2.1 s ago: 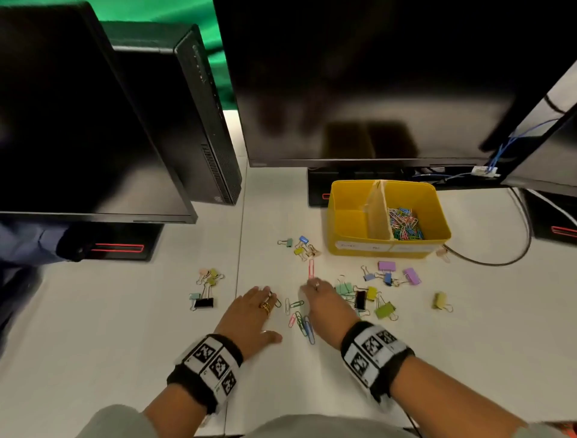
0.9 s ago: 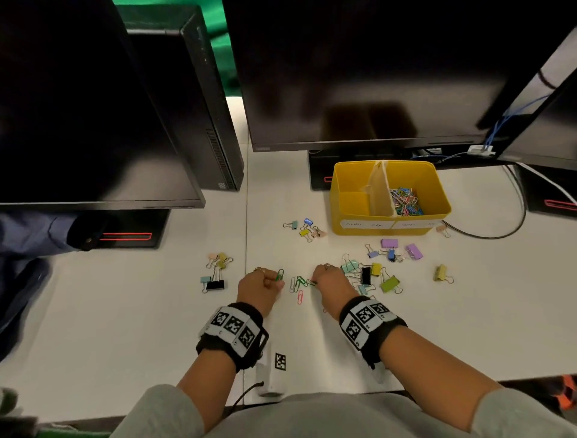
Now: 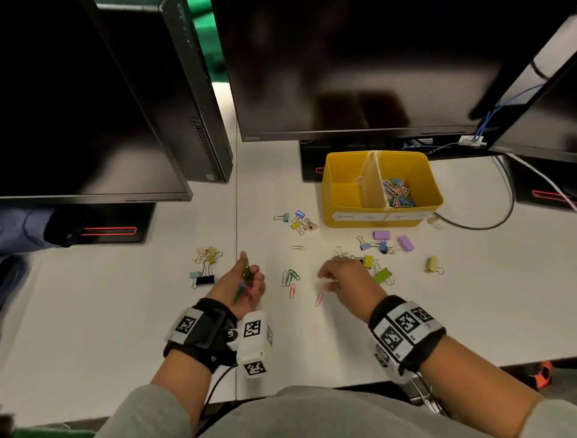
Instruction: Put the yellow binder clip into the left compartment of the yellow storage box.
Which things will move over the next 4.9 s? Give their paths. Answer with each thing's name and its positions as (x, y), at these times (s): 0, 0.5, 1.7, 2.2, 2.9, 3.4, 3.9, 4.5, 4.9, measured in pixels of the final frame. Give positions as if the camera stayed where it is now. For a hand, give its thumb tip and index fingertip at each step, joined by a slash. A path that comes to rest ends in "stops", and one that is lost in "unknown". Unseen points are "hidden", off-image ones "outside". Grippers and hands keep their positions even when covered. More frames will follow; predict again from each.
bunch of green paper clips: (290, 276) (290, 276) hidden (256, 283) hidden hidden hidden hidden hidden
left hand: (244, 254)/(255, 270) (257, 282)/(255, 304) (252, 281)/(250, 280) (256, 267)/(258, 272) (232, 284)/(235, 284) (240, 278)/(225, 299) (242, 292)/(230, 294) (253, 288)/(264, 288) (283, 288)/(270, 286)
right hand: (327, 282)/(316, 275) (328, 295)/(319, 296) (303, 270)/(289, 261) (262, 269)/(261, 267) (308, 271)/(305, 264) (311, 251)/(299, 238) (312, 261)/(301, 257) (319, 285)/(322, 279) (328, 276)/(329, 277)

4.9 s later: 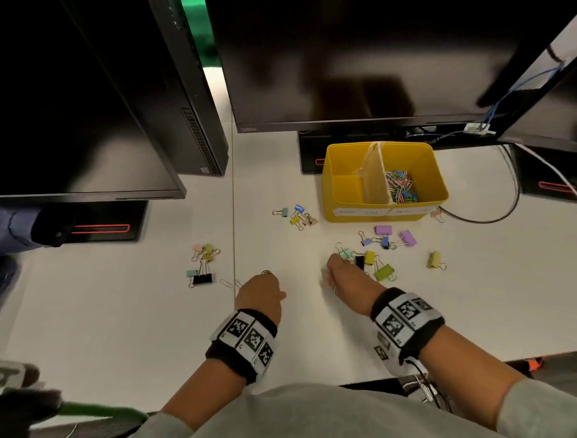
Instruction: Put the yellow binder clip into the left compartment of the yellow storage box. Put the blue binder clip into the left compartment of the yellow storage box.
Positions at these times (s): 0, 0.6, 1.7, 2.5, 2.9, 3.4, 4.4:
bright yellow binder clip: (370, 257) (370, 257) (370, 257) (370, 257) (370, 257) (370, 257) (339, 246)
black binder clip: (360, 262) (360, 262) (360, 262) (360, 262) (360, 262) (360, 262) (319, 259)
left hand: (282, 287)/(269, 284) (423, 163)/(423, 170) (225, 343)/(232, 300) (221, 293)/(221, 288) (215, 295)/(226, 284) (299, 264)/(297, 259) (349, 284)/(333, 248)
right hand: (328, 274)/(329, 275) (433, 158)/(420, 174) (344, 270)/(340, 260) (254, 281)/(243, 272) (257, 279)/(251, 277) (297, 258)/(287, 259) (405, 269)/(380, 247)

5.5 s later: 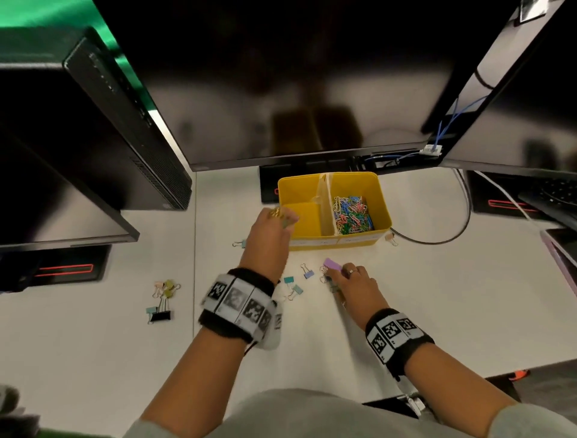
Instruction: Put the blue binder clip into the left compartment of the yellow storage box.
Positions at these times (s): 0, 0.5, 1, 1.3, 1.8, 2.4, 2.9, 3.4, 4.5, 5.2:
small teal binder clip: (242, 244) (242, 244) (242, 244) (242, 244) (242, 244) (242, 244) (242, 244) hidden (247, 255) hidden
small teal binder clip: (151, 311) (151, 311) (151, 311) (151, 311) (151, 311) (151, 311) (151, 311) (151, 311) (179, 296) hidden
peach binder clip: (389, 238) (389, 238) (389, 238) (391, 237) (361, 259) hidden hidden hidden hidden hidden
left hand: (285, 223)/(293, 215) (301, 192)/(306, 187) (310, 296)/(314, 265) (305, 295)/(313, 268) (284, 306)/(299, 277) (276, 310)/(284, 288) (278, 294)/(277, 273) (254, 254)/(255, 254) (199, 309)/(194, 275) (234, 299)/(245, 273)
right hand: (341, 288)/(330, 267) (344, 253)/(338, 249) (301, 222)/(304, 205) (402, 243)/(397, 241) (376, 265)/(362, 259) (332, 279)/(322, 269) (326, 273)/(328, 281) (303, 213)/(305, 204) (266, 271)/(242, 254) (315, 295)/(287, 282)

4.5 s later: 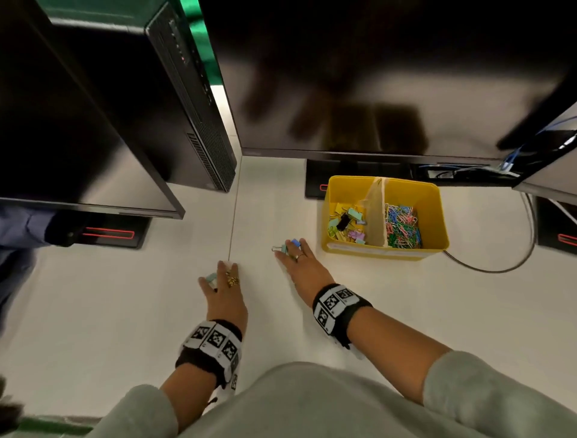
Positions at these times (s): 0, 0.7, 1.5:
left hand: (230, 295)/(229, 260) (265, 291)/(278, 267) (369, 195)/(361, 200)
right hand: (300, 269)/(278, 247) (349, 303)/(321, 284) (389, 222)/(383, 207)

